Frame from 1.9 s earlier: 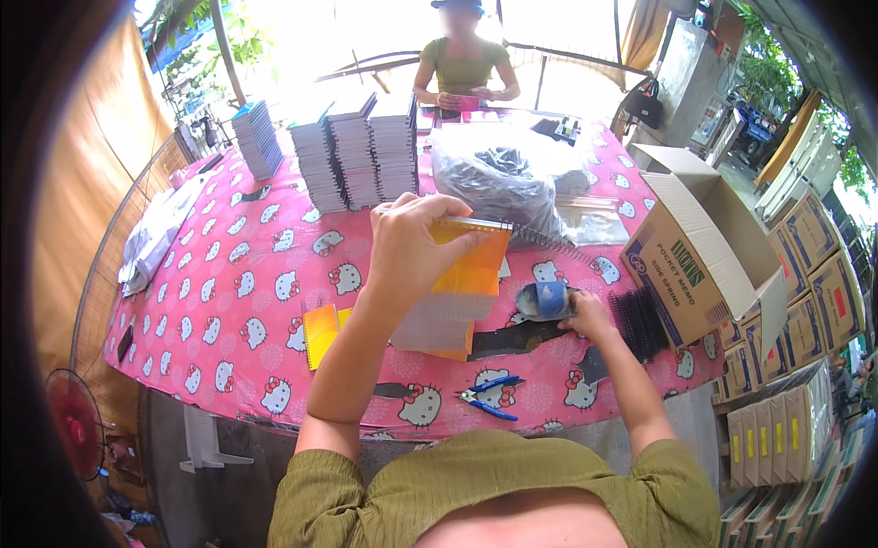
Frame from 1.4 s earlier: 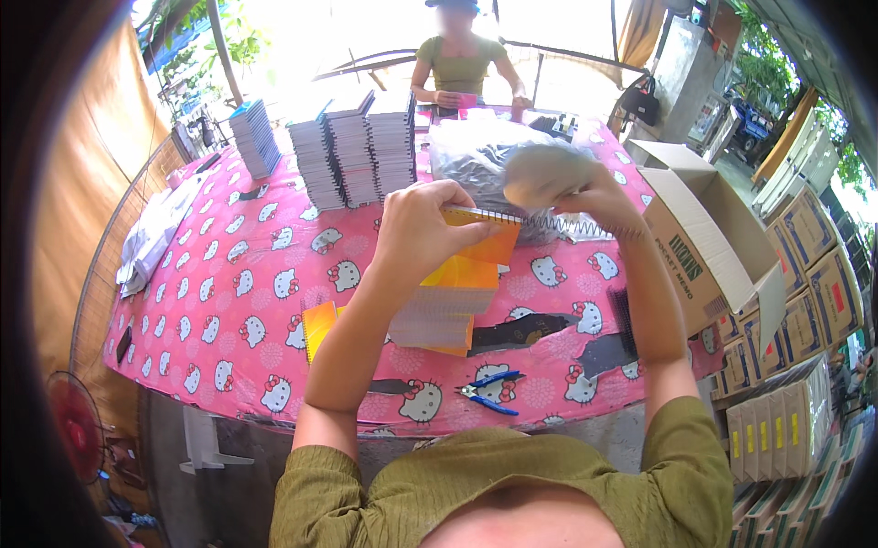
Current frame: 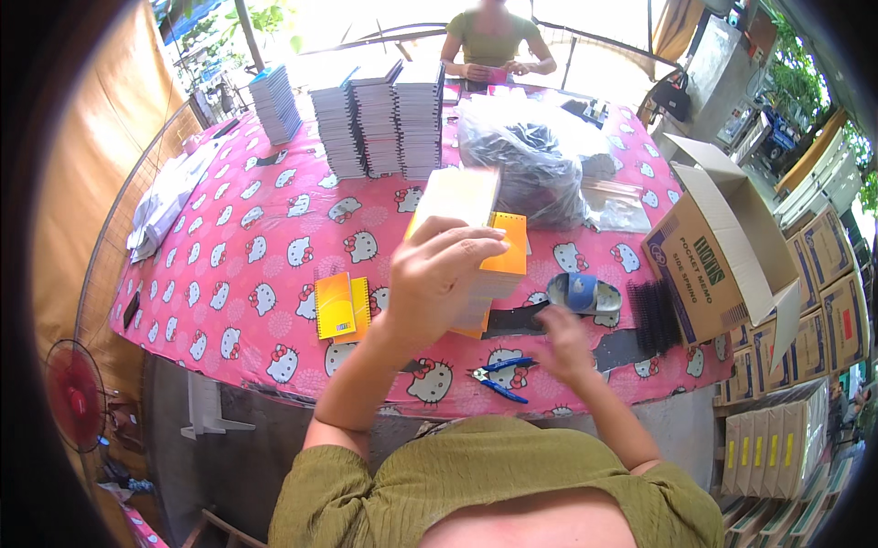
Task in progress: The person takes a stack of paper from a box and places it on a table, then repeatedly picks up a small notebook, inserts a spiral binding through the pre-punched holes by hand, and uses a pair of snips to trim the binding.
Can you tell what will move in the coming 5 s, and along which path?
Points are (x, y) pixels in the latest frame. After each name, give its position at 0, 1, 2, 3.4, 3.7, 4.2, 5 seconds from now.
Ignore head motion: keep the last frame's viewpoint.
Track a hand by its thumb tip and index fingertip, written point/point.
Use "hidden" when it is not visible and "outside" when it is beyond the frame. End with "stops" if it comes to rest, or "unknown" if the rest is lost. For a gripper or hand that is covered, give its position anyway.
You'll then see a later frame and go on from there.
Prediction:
blue-handled snips: (499, 378) (524, 294) (496, 342) (502, 373) stops
yellow-orange notebook: (456, 208) (461, 222) (431, 239) (336, 297) stops
yellow-orange notebook: (505, 244) (505, 244) (505, 244) (469, 243) (493, 224) (496, 224) (483, 230)
black spiral coil: (494, 199) (494, 224) (445, 225) hidden hidden hidden hidden
black spiral coil: hidden hidden hidden (625, 249) (579, 224) (588, 228) (579, 243)
left hand: (490, 252)/(492, 230) (479, 265)/(472, 254) (380, 266)/(374, 255) (488, 214)/(489, 208) (494, 216)/(495, 201) (507, 219)/(494, 200) (497, 227)/(485, 204)
right hand: (534, 347)/(549, 310) (523, 319)/(542, 275) (493, 358)/(493, 332) (622, 256)/(628, 245) (567, 233)/(569, 216) (549, 225)/(547, 217) (595, 301)/(607, 279)

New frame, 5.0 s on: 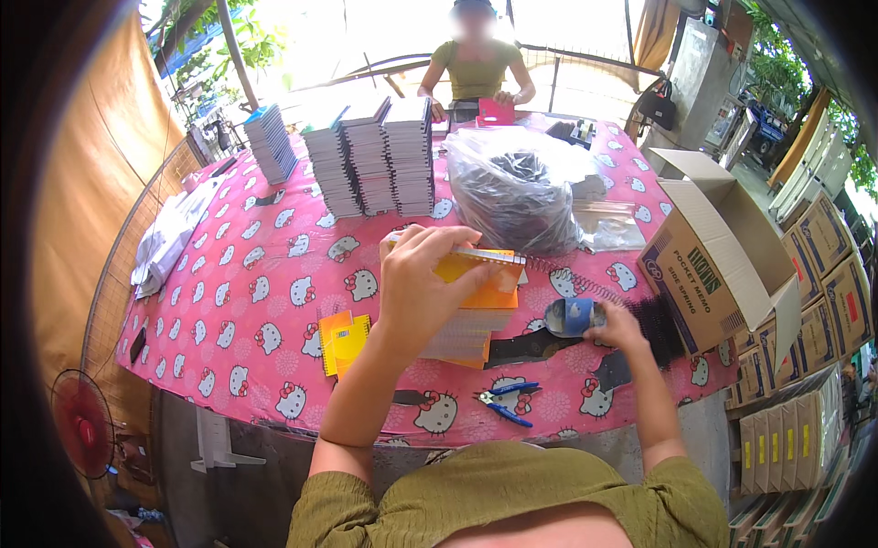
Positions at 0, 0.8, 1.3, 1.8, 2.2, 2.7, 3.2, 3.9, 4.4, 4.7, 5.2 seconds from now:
blue slide sandal: (578, 318) (628, 193) (563, 198) (509, 197) (494, 189) (584, 308) (583, 325) stops
blue-handled snips: (503, 401) (503, 401) (503, 401) (503, 401) (503, 401) (503, 401) (518, 391) (505, 353) (492, 402) (507, 394) (507, 394)
yellow-orange notebook: (338, 336) (338, 336) (338, 336) (338, 336) (338, 336) (338, 336) (338, 336) (338, 336) (338, 336) (337, 317) hidden
yellow-orange notebook: (469, 271) (482, 269) (489, 265) (486, 248) (487, 247) (488, 247) (458, 269) (455, 277) (351, 357) (354, 354) hidden
small bunch of yellow spiral notebooks: (344, 344) (344, 344) (344, 344) (344, 344) (344, 344) (344, 344) (344, 344) (344, 344) (344, 344) (349, 349) (377, 415)
black spiral coil: (565, 274) (578, 278) (556, 258) (532, 237) (503, 231) (494, 221) (487, 274) (484, 278) hidden hidden hidden
left hand: (485, 265)/(472, 244) (497, 264)/(477, 244) (482, 246)/(464, 204) (462, 232)/(443, 205) (437, 234)/(432, 207) (446, 233)/(442, 216) (471, 302)/(464, 289) (458, 311)/(453, 306) (325, 368)/(313, 375) (348, 336)/(334, 334) (371, 434)/(360, 399)
right hand: (593, 322)/(604, 299) (580, 227)/(573, 190) (554, 223)/(543, 179) (527, 221)/(519, 181) (520, 217)/(505, 171) (589, 329)/(607, 310) (514, 404)/(523, 377) (519, 351)/(500, 345) (486, 421)/(487, 387) (367, 375)/(372, 346) (394, 438)/(392, 399)

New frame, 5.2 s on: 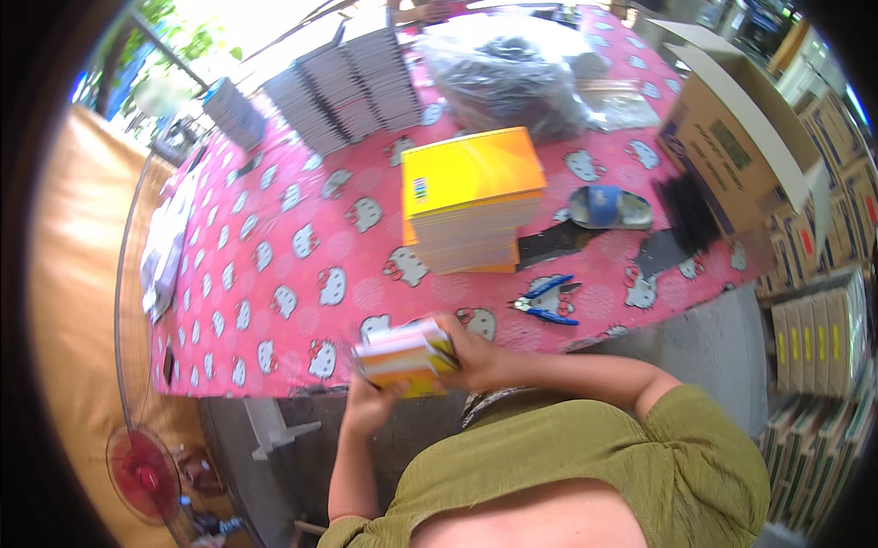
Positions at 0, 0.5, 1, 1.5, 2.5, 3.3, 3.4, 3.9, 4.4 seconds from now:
yellow-orange notebook: (472, 170) (472, 170) (472, 170) (472, 170) (472, 170) (450, 181) (462, 189) (474, 210) (478, 203)
tall stack of unbound yellow notebooks: (469, 203) (469, 203) (469, 203) (469, 203) (462, 211) (457, 207) (462, 209) (467, 242) (467, 242)
small bunch of yellow spiral notebooks: (405, 359) (708, 312) (695, 323) (670, 371) (353, 305) (350, 298) stops
left hand: (408, 376)/(388, 340) (650, 331)/(659, 292) (639, 334)/(644, 299) (594, 359)/(591, 315) (348, 277)/(336, 273) (410, 233)/(429, 226) (411, 237)/(433, 230) (371, 215)/(380, 207) (484, 168)/(476, 163)
right hand: (433, 375)/(421, 331) (650, 332)/(676, 318) (631, 326)/(655, 318) (585, 358)/(613, 321) (524, 207)/(500, 231) (485, 215)/(469, 226) (492, 226)/(478, 233) (529, 176)/(524, 168) (653, 170)/(672, 158)

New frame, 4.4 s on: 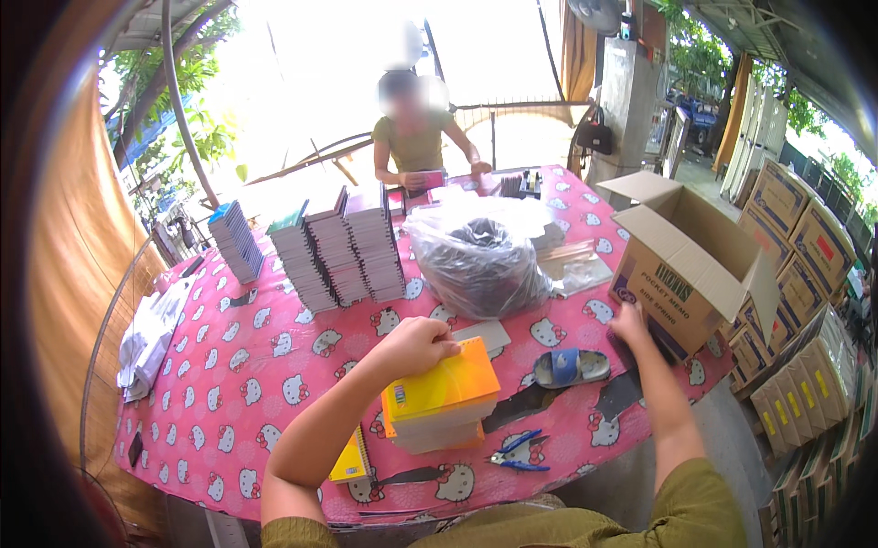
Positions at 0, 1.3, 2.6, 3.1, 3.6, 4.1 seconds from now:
blue slide sandal: (571, 367) (571, 367) (571, 367) (571, 367) (549, 337) (475, 314)
black spiral coil: hidden (527, 344) (491, 370) (507, 370) (505, 368) (476, 365)
left hand: (446, 355)/(439, 350) (449, 381)/(440, 365) (454, 380)/(441, 362) (443, 381)/(434, 363) (447, 383)/(421, 363) (441, 378)/(423, 362)
right hand: (591, 324)/(607, 308) (522, 360)/(517, 344) (477, 379)/(491, 358) (525, 317)/(521, 304) (565, 354)/(572, 336) (496, 323)/(489, 302)

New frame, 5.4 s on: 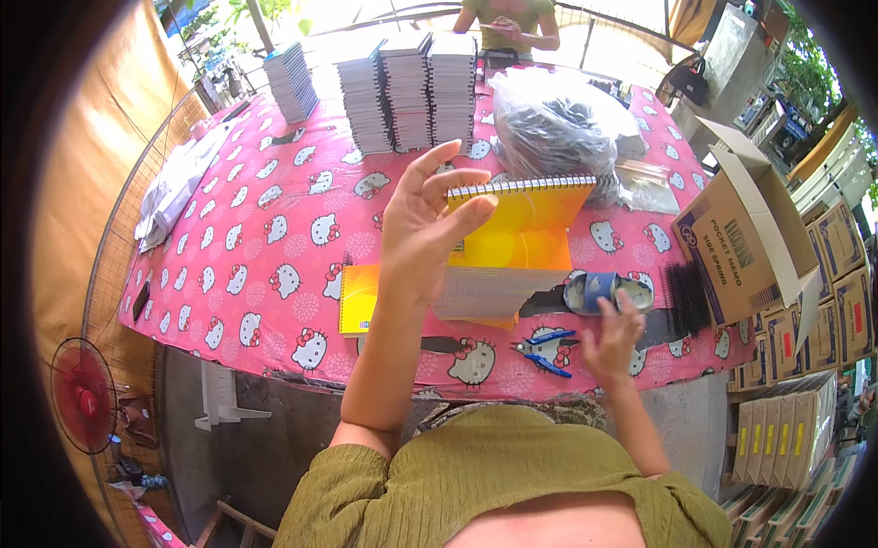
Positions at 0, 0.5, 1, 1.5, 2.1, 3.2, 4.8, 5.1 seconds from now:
blue-handled snips: (543, 351) (540, 345) (583, 318) (571, 326) (553, 345) (561, 356) stops
yellow-orange notebook: (519, 210) (513, 237) (507, 236) (506, 237) (370, 222) (370, 305) (368, 295) (368, 295)
yellow-orange notebook: (510, 251) (510, 251) (510, 251) (510, 251) (510, 251) (510, 251) (498, 237) (541, 220)
black spiral coil: (528, 184) (552, 252) (550, 241) (553, 245) (382, 204) hidden hidden hidden
left hand: (485, 189)/(472, 170) (544, 289)/(534, 267) (528, 291)/(523, 271) (522, 295)/(533, 289) (344, 249)/(317, 234) (403, 285)/(385, 259) (513, 211)/(507, 201) (515, 207)/(524, 194)
right hand: (590, 331)/(605, 300) (536, 362)/(547, 336) (567, 348)/(586, 296) (559, 351)/(580, 302) (550, 356)/(563, 332) unknown

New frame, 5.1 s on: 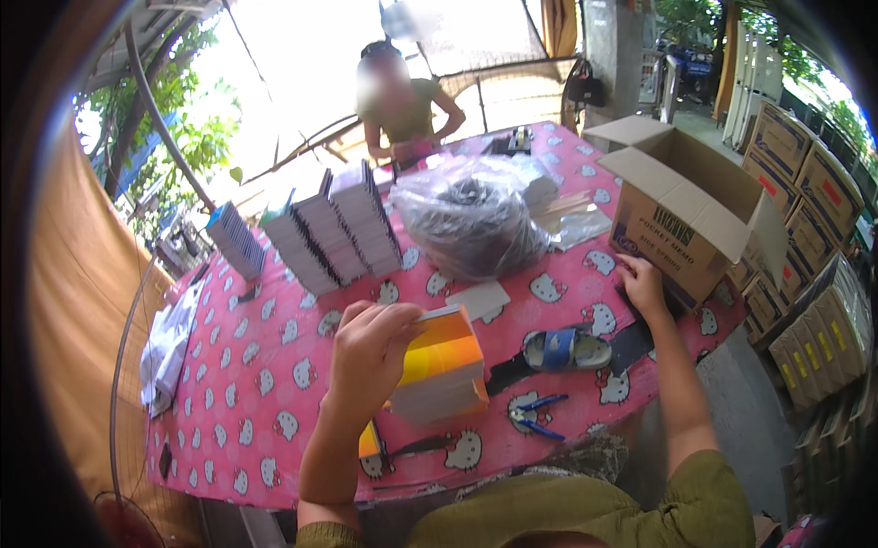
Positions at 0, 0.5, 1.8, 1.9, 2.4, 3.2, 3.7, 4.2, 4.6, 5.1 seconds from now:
blue slide sandal: (567, 351) (567, 351) (567, 351) (567, 351) (560, 288) (606, 392) (615, 346) (494, 216) (490, 238) (558, 290)
yellow-orange notebook: (428, 333) (432, 337) (426, 336) (430, 334) (425, 340) (520, 422) (489, 380) (409, 315) (480, 399) outside
black spiral coil: (627, 267) (511, 298) (511, 309) (521, 303) (502, 320) (541, 354) (584, 390) (501, 268) (621, 408) outside
left hand: (410, 328)/(412, 314) (440, 322)/(430, 311) (438, 332)/(425, 307) (443, 331)/(433, 310) (447, 340)/(427, 325) (507, 450)/(500, 424) (437, 389)/(390, 332) (392, 327)/(373, 304) (437, 417)/(407, 375) outside
right hand: (617, 274)/(618, 262) (505, 307)/(496, 290) (545, 246)/(535, 229) (605, 257)/(601, 238) (576, 314)/(575, 289) (613, 413)/(590, 367) (547, 395)/(558, 307) (493, 259)/(494, 207) (505, 267)/(518, 235) (572, 312)/(593, 298)

